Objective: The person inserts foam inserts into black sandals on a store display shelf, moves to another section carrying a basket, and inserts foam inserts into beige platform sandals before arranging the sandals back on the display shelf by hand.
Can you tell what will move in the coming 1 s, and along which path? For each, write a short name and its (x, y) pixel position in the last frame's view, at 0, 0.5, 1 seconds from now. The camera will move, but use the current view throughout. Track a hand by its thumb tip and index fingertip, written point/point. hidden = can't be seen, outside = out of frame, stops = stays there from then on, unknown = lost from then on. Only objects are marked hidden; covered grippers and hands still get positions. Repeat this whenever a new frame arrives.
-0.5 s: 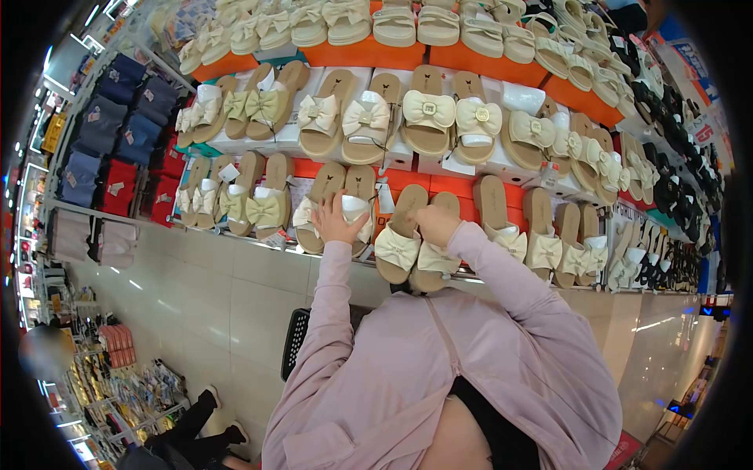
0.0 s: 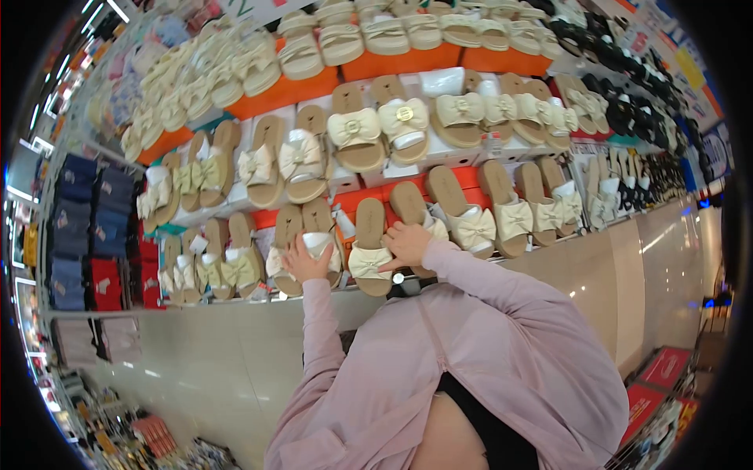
right hand: (382, 270)/(394, 243) (466, 206)/(487, 186) (486, 209)/(500, 198)

